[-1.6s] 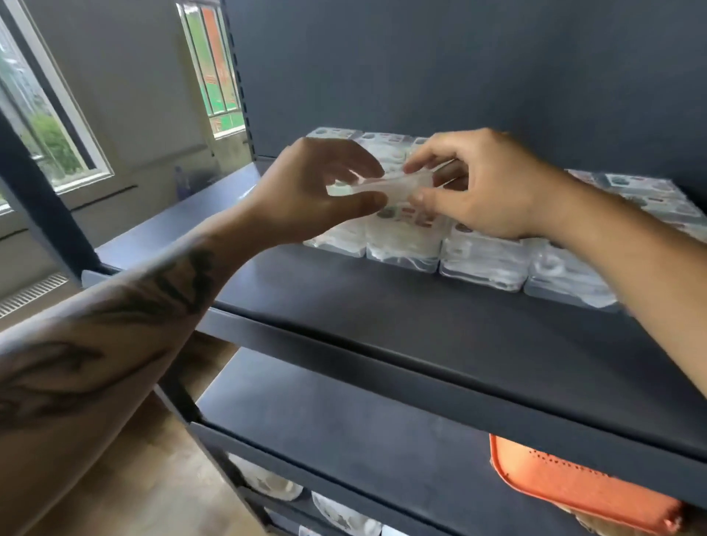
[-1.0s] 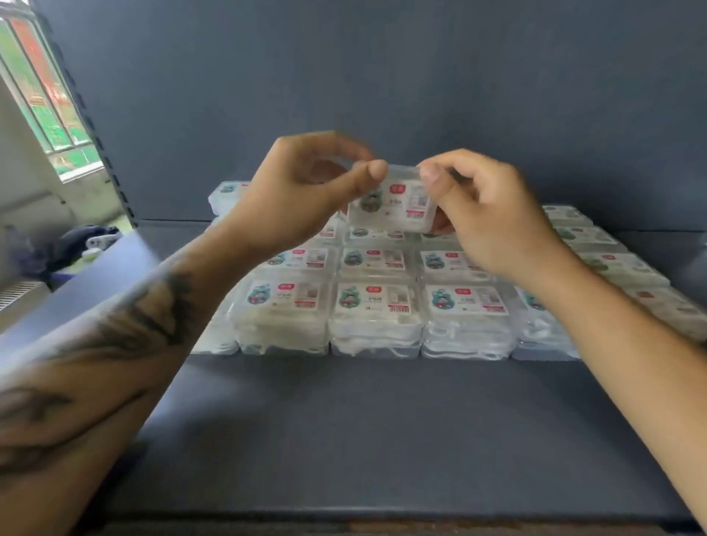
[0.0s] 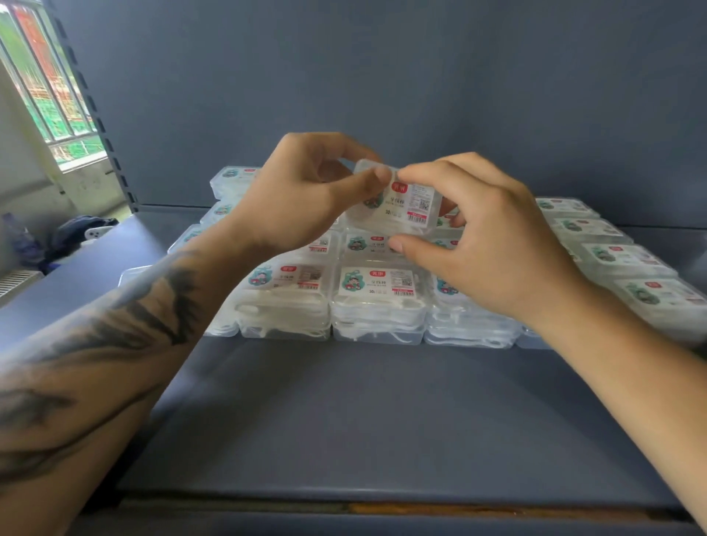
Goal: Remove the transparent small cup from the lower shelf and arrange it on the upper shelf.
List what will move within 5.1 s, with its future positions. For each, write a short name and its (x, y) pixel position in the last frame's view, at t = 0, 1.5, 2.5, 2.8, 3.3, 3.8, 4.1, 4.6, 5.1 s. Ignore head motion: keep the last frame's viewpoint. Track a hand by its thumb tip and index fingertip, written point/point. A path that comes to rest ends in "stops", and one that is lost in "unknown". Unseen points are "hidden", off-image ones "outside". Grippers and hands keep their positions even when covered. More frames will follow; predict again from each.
clear plastic floss pick box: (394, 200) (439, 213) (436, 196) (433, 192) (434, 192) (446, 195) (446, 195) hidden hidden
left hand: (380, 176)/(380, 177) (422, 248)/(409, 185) (445, 280)/(404, 238) (441, 281)/(403, 241) (441, 271)/(407, 236) (702, 395)/(577, 302) unknown
right hand: (396, 242)/(398, 178) (449, 239)/(438, 200) (449, 196)/(436, 184) (444, 195)/(432, 175) (448, 204)/(436, 179) (701, 389)/(656, 316) outside unknown

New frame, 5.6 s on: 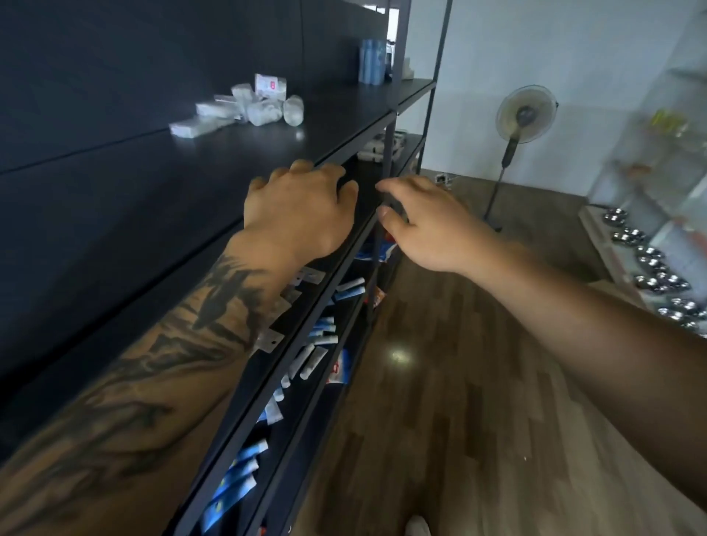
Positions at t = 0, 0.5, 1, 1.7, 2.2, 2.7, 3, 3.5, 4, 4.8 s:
clear plastic floss pick box: (193, 127) (193, 127) (193, 127) (202, 126) (202, 139) (212, 177) (232, 219) (227, 462) hidden hidden
clear plastic floss pick box: (217, 108) (217, 108) (217, 108) (206, 112) (203, 114) (216, 131) (239, 165) (221, 318) outside hidden
left hand: (348, 183)/(339, 174) (341, 137)/(335, 145) (295, 123)/(277, 136) (218, 122)/(204, 118) (225, 132)/(204, 124) (251, 162)/(220, 154) (275, 197)/(239, 190) (298, 371)/(232, 407) unknown
right hand: (379, 205)/(377, 181) (368, 144)/(360, 130) (316, 131)/(305, 120) (221, 106)/(221, 98) (231, 112)/(225, 100) (252, 130)/(224, 117) (272, 160)/(237, 146) (274, 290)/(205, 289) unknown

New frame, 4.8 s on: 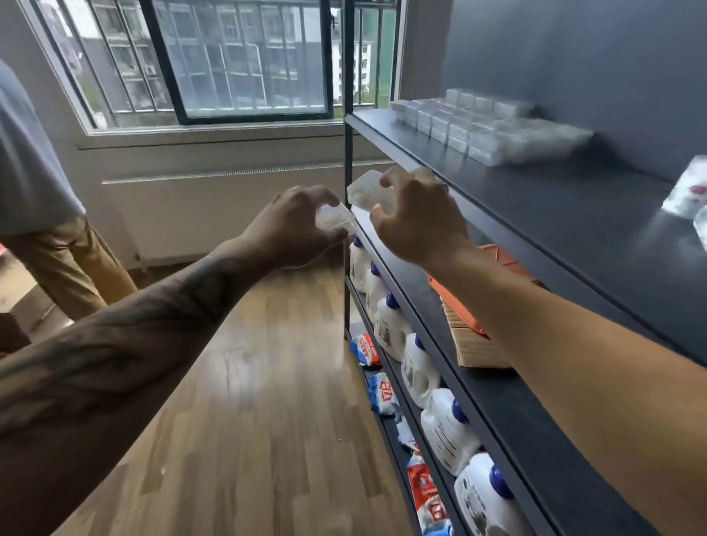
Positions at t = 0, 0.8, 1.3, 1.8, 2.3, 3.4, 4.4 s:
clear plastic floss pick box: (334, 219) (314, 165) (342, 155) (381, 129) (394, 118) (393, 119) (388, 113)
clear plastic floss pick box: (371, 192) (348, 159) (374, 152) (408, 130) (421, 141) (430, 143) (434, 148)
left hand: (347, 232)/(337, 205) (317, 171)/(324, 152) (346, 160)/(358, 147) (386, 137)/(399, 125) (397, 133)/(415, 122) (391, 127)/(409, 123) (395, 113)/(404, 118)
right hand: (380, 206)/(384, 181) (345, 167)/(350, 154) (369, 160)/(374, 146) (400, 134)/(408, 124) (410, 143)/(418, 131) (413, 139)/(424, 128) (399, 123)/(412, 113)

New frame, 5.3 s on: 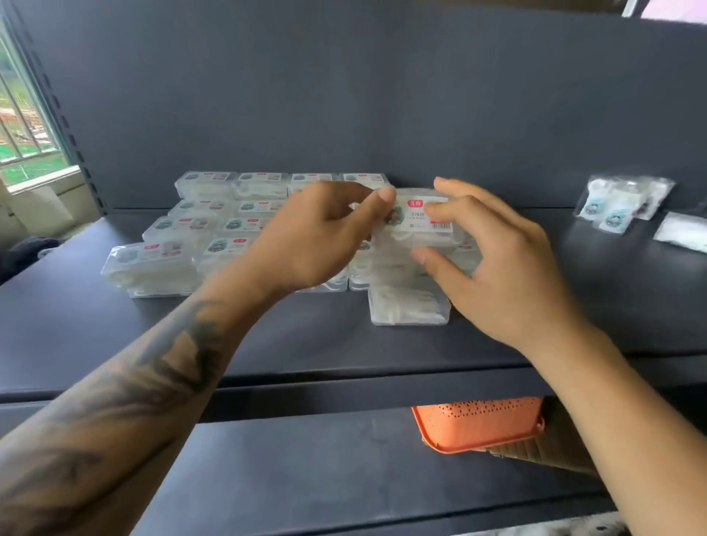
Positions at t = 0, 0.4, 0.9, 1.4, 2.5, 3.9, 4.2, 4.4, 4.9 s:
clear plastic floss pick box: (418, 219) (429, 177) (414, 183) stops
clear plastic floss pick box: (409, 303) (409, 303) (409, 303) (409, 303) (409, 306) (433, 238) (479, 192) (474, 189) (459, 186)
left hand: (391, 185)/(379, 234) (414, 234)/(400, 217) (412, 234)/(397, 219) (413, 235)/(398, 220) (399, 322)/(409, 291) (438, 227)/(421, 224) (446, 254)/(418, 216) (442, 265)/(421, 223) (435, 259)/(418, 222)
right hand: (419, 251)/(427, 219) (430, 191)/(436, 173) (414, 193)/(419, 179) (423, 183)/(416, 168) (425, 323)/(415, 289) (467, 269)/(467, 231) (493, 198)/(488, 180) (485, 190)/(481, 179) (475, 196)/(462, 179)

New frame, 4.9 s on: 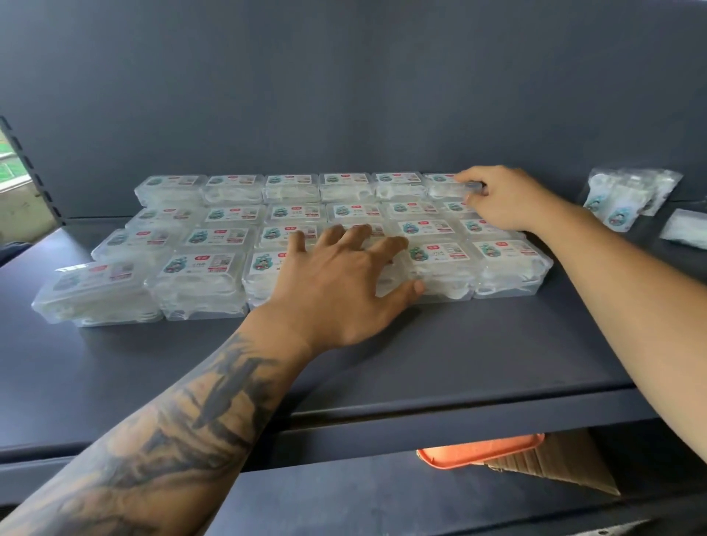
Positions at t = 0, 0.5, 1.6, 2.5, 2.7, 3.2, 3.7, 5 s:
clear plastic floss pick box: (94, 288) (94, 288) (93, 304) (48, 308) (35, 309) hidden hidden hidden
left hand: (423, 277)/(405, 232) (424, 275)/(403, 218) (128, 317)/(113, 264) (155, 305)/(153, 250) (253, 325)/(248, 266) outside outside outside
right hand: (468, 197)/(453, 178) (463, 186)/(443, 156) (173, 293)/(166, 269) (206, 287)/(215, 249) (294, 306)/(301, 265) outside outside outside

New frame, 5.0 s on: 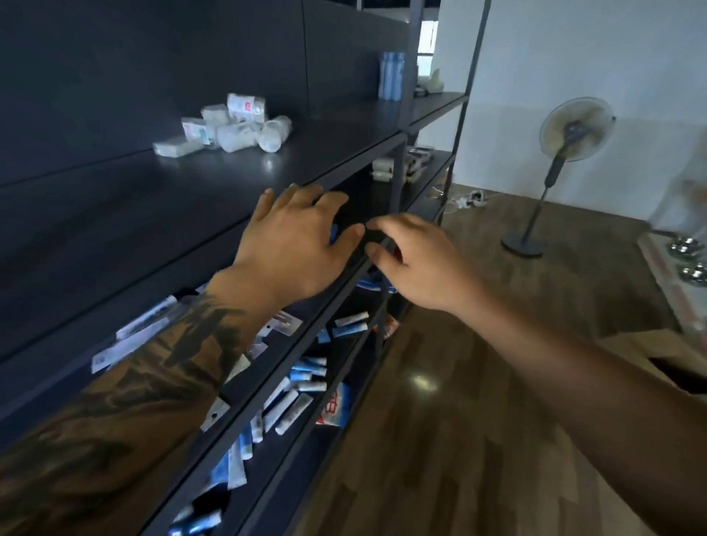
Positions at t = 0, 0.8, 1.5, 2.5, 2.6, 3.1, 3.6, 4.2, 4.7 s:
clear plastic floss pick box: (177, 147) (177, 147) (151, 164) outside outside hidden hidden hidden hidden
clear plastic floss pick box: (199, 130) (199, 130) (179, 131) (10, 274) outside hidden hidden hidden hidden
left hand: (357, 229)/(338, 201) (205, 145)/(190, 138) (166, 160)/(151, 150) (51, 387)/outside outside unknown
right hand: (369, 246)/(369, 225) (221, 140)/(220, 131) (200, 128)/(192, 128) (58, 235)/(18, 245) outside unknown

